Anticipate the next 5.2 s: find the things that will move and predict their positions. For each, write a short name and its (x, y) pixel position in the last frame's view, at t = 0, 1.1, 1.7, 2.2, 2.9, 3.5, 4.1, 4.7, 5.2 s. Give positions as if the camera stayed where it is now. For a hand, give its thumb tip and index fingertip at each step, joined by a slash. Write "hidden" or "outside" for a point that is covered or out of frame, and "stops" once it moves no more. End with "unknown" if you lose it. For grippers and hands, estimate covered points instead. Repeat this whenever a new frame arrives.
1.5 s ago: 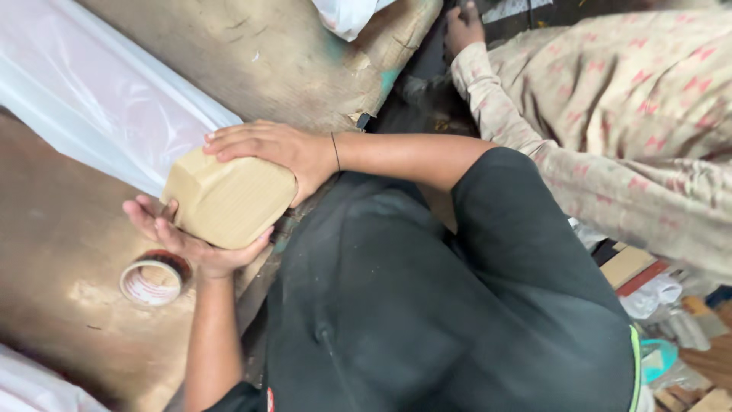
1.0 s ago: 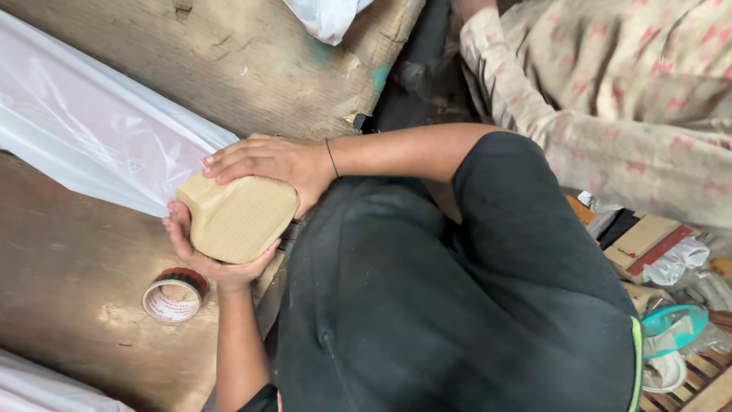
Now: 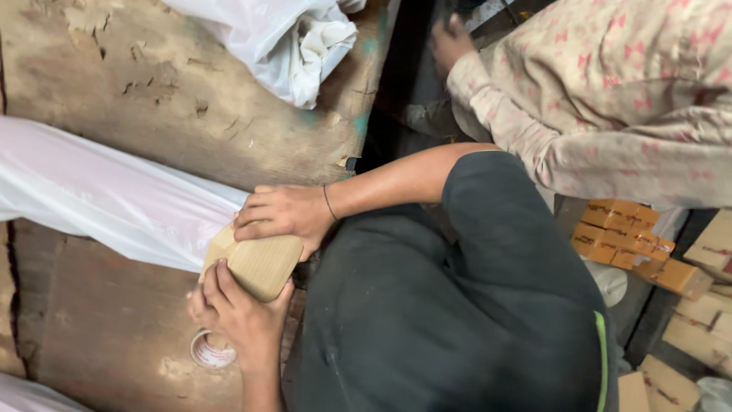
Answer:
tan corrugated cardboard piece: (256, 262) (248, 262) (228, 296) (238, 347) stops
red and black printed tape roll: (215, 346) (215, 346) (215, 346) (233, 320) (278, 345) (271, 331) (266, 343) (256, 355) (242, 373)
left hand: (286, 280)/(221, 260) (280, 256)/(231, 236) (307, 273)/(237, 246) (273, 303)/(248, 312) (328, 350)/(280, 336) (331, 335)/(253, 345) (289, 350)/(253, 332) (285, 352)/(244, 350) (295, 331)/(274, 339)
right hand: (298, 261)/(239, 236) (292, 256)/(239, 232) (307, 253)/(256, 208) (311, 227)/(279, 188) (271, 314)/(245, 316) (293, 307)/(266, 295) (290, 280)/(282, 277) (334, 308)/(285, 293) (300, 289)/(283, 256)

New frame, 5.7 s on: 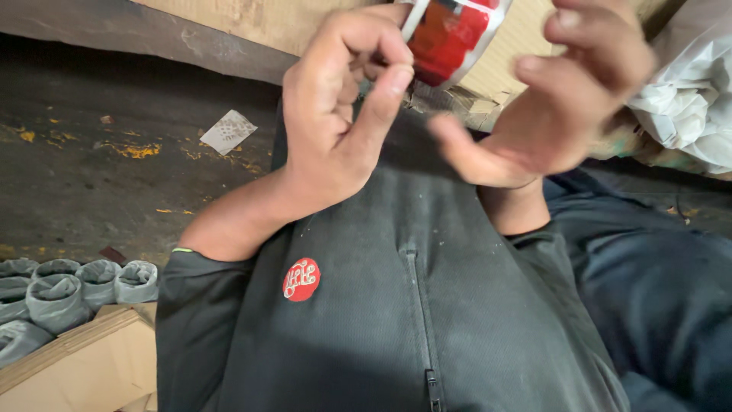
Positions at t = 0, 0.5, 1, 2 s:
red and black printed tape roll: (452, 34) (469, 42) (495, 55) (492, 54)
left hand: (404, 62)/(394, 62) (386, 53)/(365, 23) (423, 104)/(459, 52) (456, 107)/(447, 58)
right hand: (420, 124)/(517, 64) (430, 101)/(454, 70) (447, 107)/(467, 69) (456, 93)/(479, 67)

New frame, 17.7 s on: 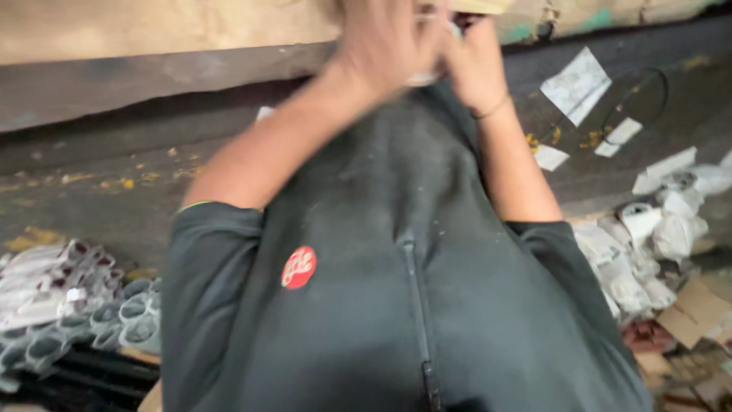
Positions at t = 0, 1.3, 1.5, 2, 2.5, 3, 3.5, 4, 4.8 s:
red and black printed tape roll: (432, 48) hidden hidden hidden hidden (465, 23) (454, 25) (456, 25) (464, 56)
left hand: (438, 50)/(426, 30) outside outside outside outside (458, 12)/(456, 16) (469, 27)/(462, 29) (451, 7)/(452, 3) (464, 27)/(457, 28)
right hand: (439, 31)/(435, 2) outside outside outside outside outside outside (497, 26)/(500, 20) (471, 19)/(467, 14)

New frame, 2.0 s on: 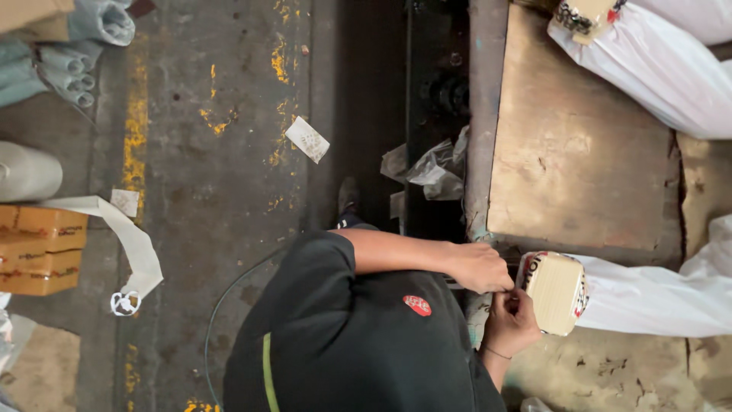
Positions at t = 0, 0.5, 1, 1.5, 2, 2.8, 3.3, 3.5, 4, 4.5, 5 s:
red and black printed tape roll: hidden hidden (479, 296) (481, 289) (481, 290) (466, 296) (466, 297) (462, 298) (464, 294) (461, 294) (468, 278)
left hand: (496, 288)/(493, 286) (492, 294)/(485, 293) (490, 290)/(481, 290) (485, 297)/(480, 293) (493, 286)/(489, 287) (481, 294)/(474, 291) (483, 295)/(478, 294) (481, 293)/(474, 294) (482, 291)/(474, 289) (473, 289)/(469, 287) (479, 252)/(475, 256)
right hand: (506, 289)/(511, 290) (498, 297)/(503, 298) (489, 295)/(497, 295) (492, 298)/(497, 298) (481, 314)/(486, 315) (489, 297)/(494, 294) (488, 297)/(491, 296) (483, 299)/(488, 302) (487, 295)/(492, 294) (479, 297)/(485, 298) (485, 286)/(490, 289)

